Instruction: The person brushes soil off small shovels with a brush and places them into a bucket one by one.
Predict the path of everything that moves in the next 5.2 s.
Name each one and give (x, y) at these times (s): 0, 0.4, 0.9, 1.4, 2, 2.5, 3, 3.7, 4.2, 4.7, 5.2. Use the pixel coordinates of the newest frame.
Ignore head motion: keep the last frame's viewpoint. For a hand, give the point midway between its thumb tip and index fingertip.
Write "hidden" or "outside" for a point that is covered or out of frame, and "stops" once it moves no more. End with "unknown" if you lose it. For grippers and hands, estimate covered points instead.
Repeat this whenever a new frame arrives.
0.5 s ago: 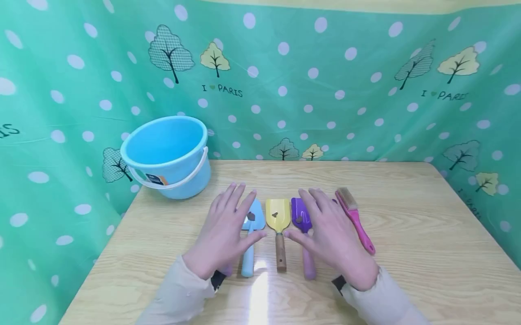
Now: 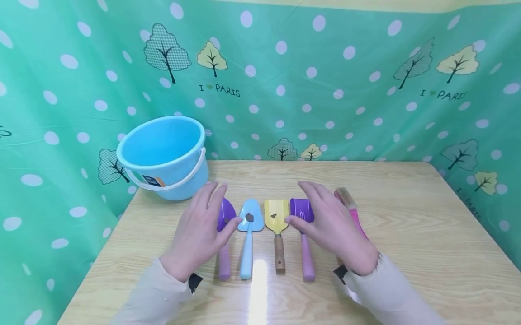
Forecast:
light blue plastic bucket: (164, 157) (164, 157) (164, 157) (164, 157) (164, 157) (166, 159) (164, 158) (164, 159) (165, 158) (169, 159) (175, 160)
left hand: (229, 204) (201, 202) (171, 196) (153, 178) (136, 175) (139, 174) (138, 168) (137, 168) (139, 168) (142, 169) (149, 169)
right hand: (290, 201) (277, 191) (259, 172) (233, 158) (207, 152) (203, 146) (195, 147) (195, 147) (196, 148) (200, 150) (206, 152)

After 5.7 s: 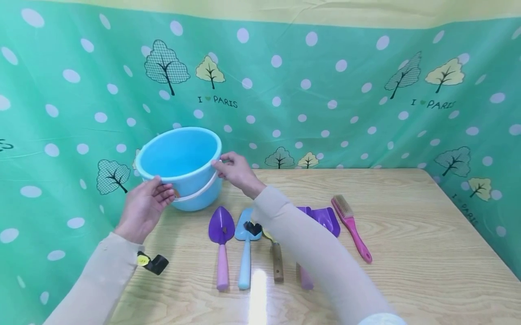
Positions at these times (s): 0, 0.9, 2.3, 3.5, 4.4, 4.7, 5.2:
light blue plastic bucket: (181, 168) (192, 168) (206, 166) (218, 165) (228, 164) (231, 164) (236, 163)
left hand: (158, 179) (170, 178) (184, 176) (197, 174) (208, 174) (211, 174) (217, 174)
right hand: (211, 160) (222, 161) (235, 161) (248, 160) (257, 160) (261, 161) (267, 161)

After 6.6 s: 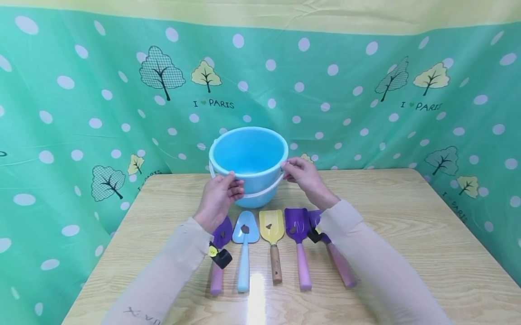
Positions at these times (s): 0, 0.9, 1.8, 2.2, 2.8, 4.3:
light blue plastic bucket: (249, 166) (258, 167) (267, 167) (270, 167) stops
left hand: (230, 176) (242, 177) (252, 177) (255, 177) (257, 179) (221, 209)
right hand: (280, 164) (290, 165) (299, 165) (303, 165) (306, 165) (330, 185)

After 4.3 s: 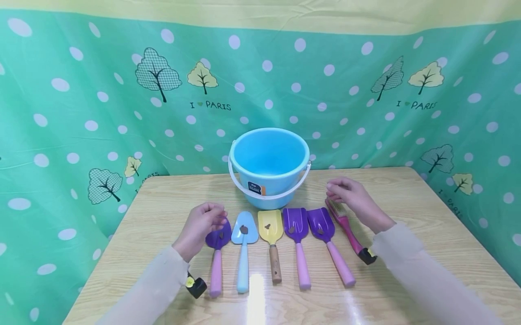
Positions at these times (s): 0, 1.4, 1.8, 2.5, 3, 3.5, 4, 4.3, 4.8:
pink brush: (345, 225) (345, 225) (345, 225) (345, 225) (345, 225) (349, 223) (352, 220) (352, 218) (352, 213)
left hand: (219, 210) (212, 242) (211, 251) (211, 262) (214, 268) (215, 269) (214, 267) (214, 265) (213, 262)
right hand: (327, 184) (344, 214) (348, 216) (349, 230) (349, 237) (349, 238) (350, 235) (350, 231) (350, 227)

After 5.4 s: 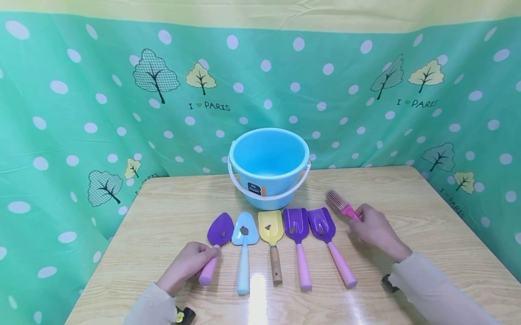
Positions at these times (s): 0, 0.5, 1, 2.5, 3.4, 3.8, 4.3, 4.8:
pointed purple shovel with pink handle: (217, 246) (215, 242) (213, 235) (213, 238) (212, 240) stops
pink brush: (350, 213) (347, 212) (332, 217) (263, 227) (234, 230) (230, 231) stops
left hand: (210, 258) (209, 253) (207, 246) (207, 248) (207, 251) (206, 251) (205, 254) (203, 254)
right hand: (352, 222) (353, 222) (341, 228) (272, 235) (242, 238) (235, 240) (233, 245) (232, 243)

